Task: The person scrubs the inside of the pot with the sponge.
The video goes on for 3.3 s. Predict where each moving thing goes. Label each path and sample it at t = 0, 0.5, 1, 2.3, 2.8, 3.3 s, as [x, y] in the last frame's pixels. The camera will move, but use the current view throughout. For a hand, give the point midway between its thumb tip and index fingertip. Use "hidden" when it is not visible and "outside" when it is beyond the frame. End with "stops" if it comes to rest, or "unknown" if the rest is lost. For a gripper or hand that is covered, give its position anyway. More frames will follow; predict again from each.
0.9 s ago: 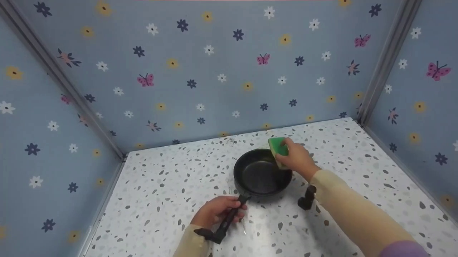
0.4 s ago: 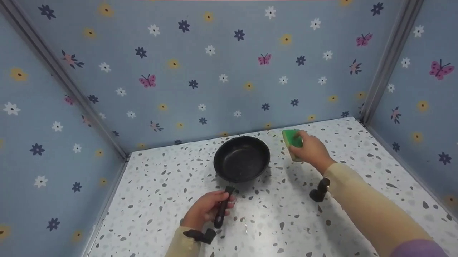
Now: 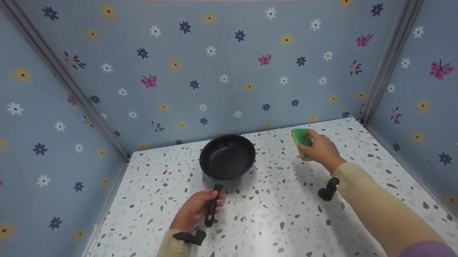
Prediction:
black frying pan: [228, 157] [209, 158] [193, 166] [182, 181] stops
green and yellow sponge: [303, 143] [311, 147] [314, 151] [318, 165] stops
left hand: [215, 188] [200, 190] [186, 198] [176, 213] [175, 215] [165, 211]
right hand: [297, 138] [306, 142] [309, 147] [315, 159] [314, 164] [317, 154]

